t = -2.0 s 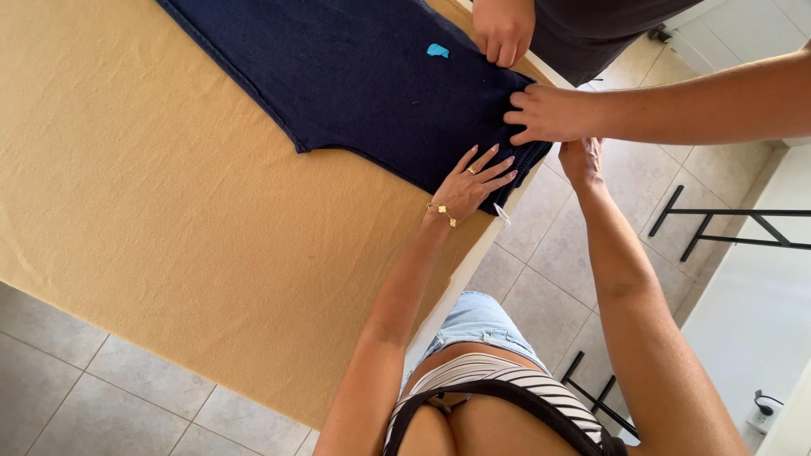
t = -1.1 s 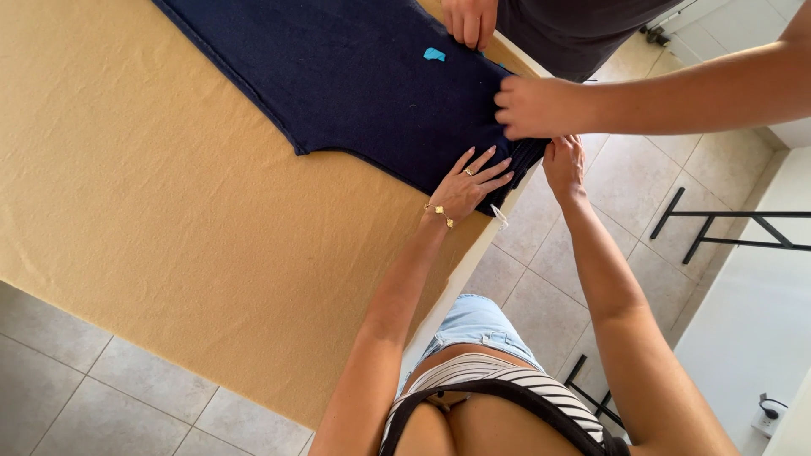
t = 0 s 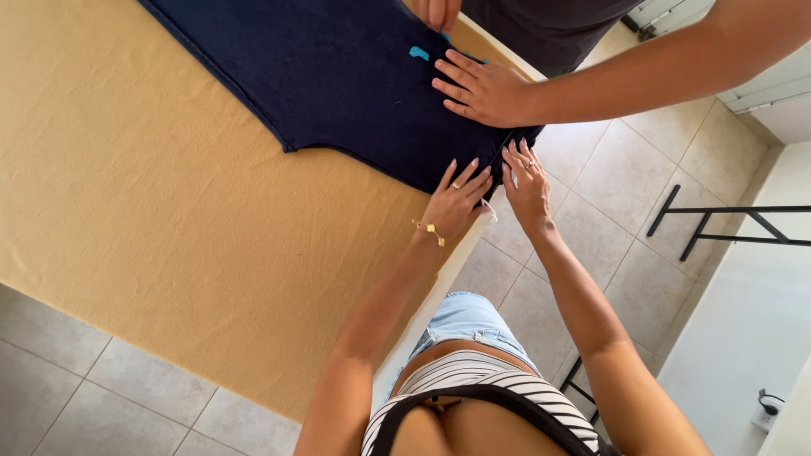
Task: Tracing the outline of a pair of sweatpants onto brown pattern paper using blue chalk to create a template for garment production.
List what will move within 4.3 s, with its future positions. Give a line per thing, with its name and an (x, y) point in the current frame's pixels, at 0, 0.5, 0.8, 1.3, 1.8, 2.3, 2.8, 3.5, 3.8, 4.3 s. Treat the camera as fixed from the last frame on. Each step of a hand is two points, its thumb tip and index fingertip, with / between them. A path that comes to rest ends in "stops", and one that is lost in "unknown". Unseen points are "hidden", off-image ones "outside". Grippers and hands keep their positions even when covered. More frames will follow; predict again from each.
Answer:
blue tailor's chalk: (419, 53) (411, 42) (410, 41) (479, 155) (481, 158) (473, 200) (467, 218) (457, 214) stops
left hand: (488, 205)/(495, 175) (475, 202)/(488, 179) (475, 203)/(489, 179) (476, 199)/(484, 190) (470, 208)/(478, 202) (446, 218)/(456, 205) (433, 216)/(455, 204) (442, 212)/(451, 203) stops
right hand: (504, 162)/(502, 146) (419, 63)/(414, 47) (417, 46)/(413, 41) (477, 154)/(472, 146) (476, 156)/(472, 151) (467, 198)/(465, 187) (461, 216)/(459, 211) (456, 216)/(457, 213) (462, 215)/(459, 211) (457, 213)/(456, 206)

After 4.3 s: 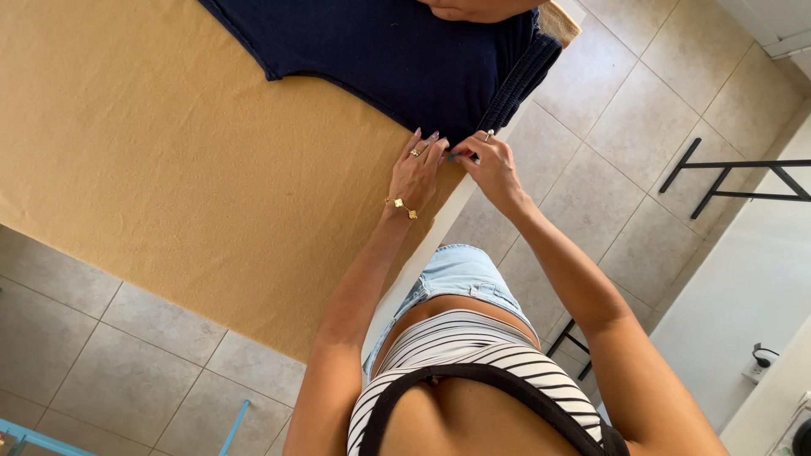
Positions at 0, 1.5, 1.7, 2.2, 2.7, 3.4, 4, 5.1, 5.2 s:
blue tailor's chalk: (452, 156) hidden hidden hidden (469, 145) (468, 161) (457, 164) stops
left hand: (443, 153)/(446, 142) (445, 153)/(447, 141) (445, 152)/(448, 139) (445, 151)/(449, 141) (468, 161)/(464, 159) (459, 176)/(450, 174) (446, 176)/(439, 175) stops
right hand: (454, 154)/(452, 146) (462, 162)/(465, 157) (458, 156)/(462, 150) (460, 157)/(464, 150) (469, 145)/(471, 135) (467, 165)/(470, 158) (457, 167)/(464, 163) stops

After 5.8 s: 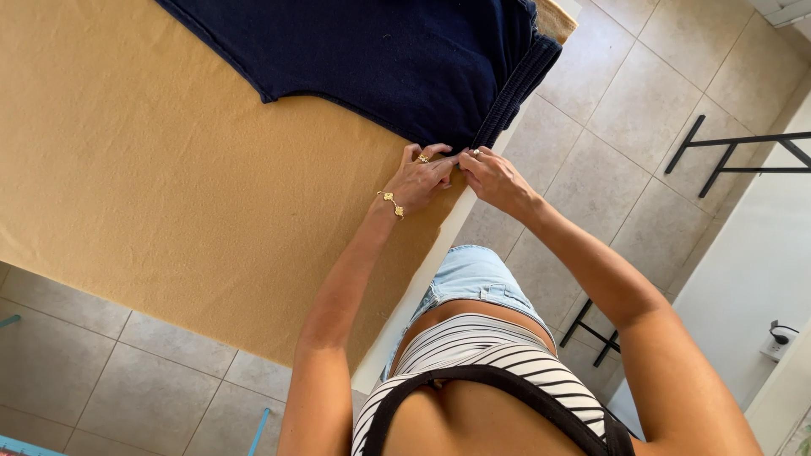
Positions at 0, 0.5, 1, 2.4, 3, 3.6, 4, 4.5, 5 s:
blue tailor's chalk: (464, 165) (466, 164) (504, 211) (439, 408) (222, 318) (226, 220) (226, 198) (234, 197) (234, 197)
left hand: (449, 186)/(442, 182) (449, 183)/(443, 180) (446, 170)/(438, 172) (427, 427)/(431, 430) (75, 437)/(84, 426) (29, 231)/(53, 220) outside outside outside
right hand: (461, 174)/(461, 169) (471, 166)/(471, 156) (507, 217)/(510, 211) (442, 416)/(445, 411) (219, 330)/(223, 321) (214, 219)/(223, 217) (205, 177)/(207, 165) (97, 92)/(95, 60) (119, 88)/(132, 56)

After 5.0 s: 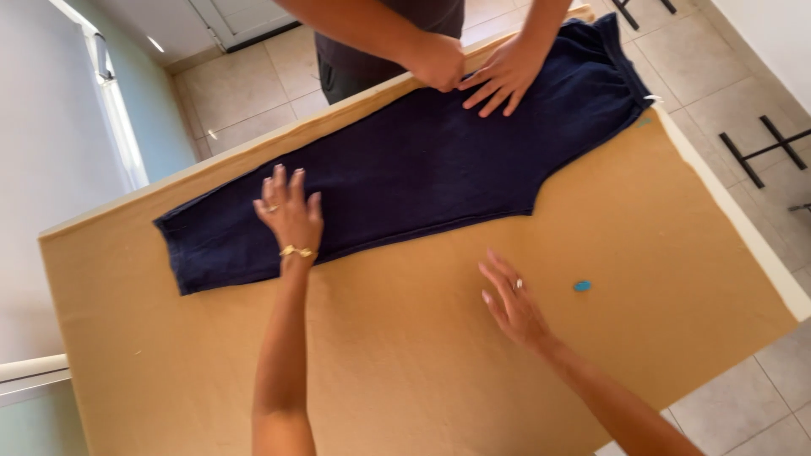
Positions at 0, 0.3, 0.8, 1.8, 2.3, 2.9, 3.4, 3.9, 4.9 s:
left hand: (313, 197)/(296, 171) (375, 178)/(351, 161) (359, 188)/(328, 175) (360, 186)/(329, 172) (360, 185)/(330, 172) (374, 218)/(351, 193) (475, 417)/(458, 396) (506, 386)/(486, 360) (507, 369)/(491, 340)
right hand: (488, 290)/(481, 262) (569, 135)/(577, 102) (565, 93)/(570, 65) (570, 86)/(570, 63) (566, 89)/(568, 62) (630, 131)/(637, 90) (717, 293)/(714, 263) (559, 355)/(550, 329) (533, 360)/(518, 332)

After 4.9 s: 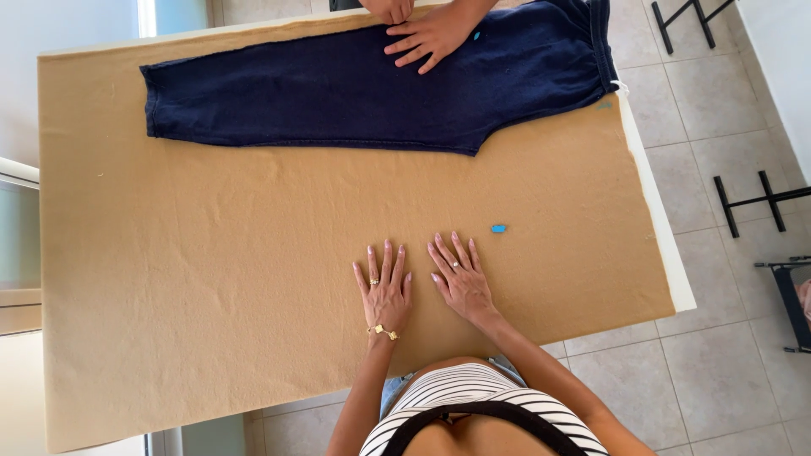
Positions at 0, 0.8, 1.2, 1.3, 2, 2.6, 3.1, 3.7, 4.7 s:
blue tailor's chalk: (499, 228) (499, 228) (499, 228) (499, 228) (499, 228) (499, 228) (499, 228) (498, 231) (482, 163)
left hand: (409, 275)/(403, 246) (410, 275)/(403, 246) (410, 275)/(403, 246) (409, 274)/(403, 246) (409, 275)/(403, 246) (409, 275)/(404, 246) (409, 276)/(403, 247) (409, 272)/(405, 244) (477, 171)/(475, 146)
right hand: (434, 274)/(427, 245) (434, 274)/(428, 245) (435, 274)/(427, 245) (435, 274)/(427, 245) (434, 274)/(427, 245) (434, 275)/(427, 246) (435, 274)/(428, 245) (498, 236)/(494, 223) (480, 169)/(482, 163)

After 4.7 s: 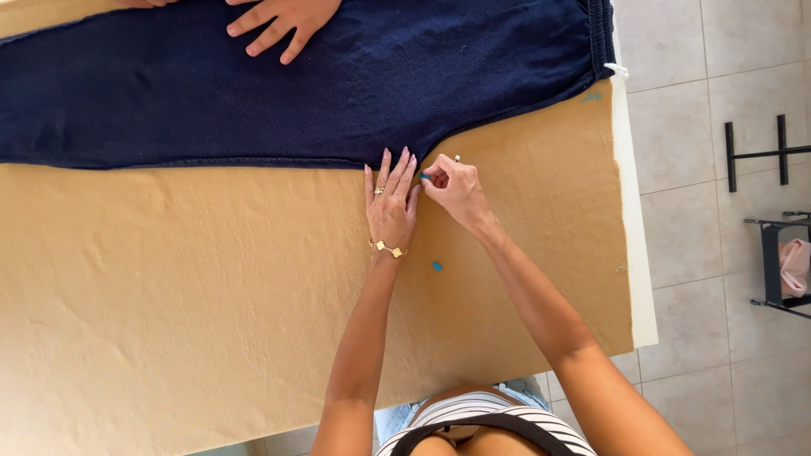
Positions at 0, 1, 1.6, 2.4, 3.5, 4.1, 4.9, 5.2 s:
blue tailor's chalk: (426, 176) (429, 168) (436, 151) (452, 145) (463, 141) (491, 126) (496, 127) (510, 120)
left hand: (420, 185)/(416, 156) (418, 185)/(426, 165) (412, 188)/(426, 167) (433, 180)/(450, 160) (443, 183)/(453, 144) (441, 181)/(454, 140) (489, 166)/(491, 138) (488, 168)/(490, 135)
right hand: (424, 182)/(426, 174) (430, 172)/(433, 166) (438, 157)/(442, 152) (452, 150)/(456, 146) (463, 145)/(466, 142) (488, 134)/(492, 131) (495, 133)/(499, 128) (505, 130)/(509, 126)

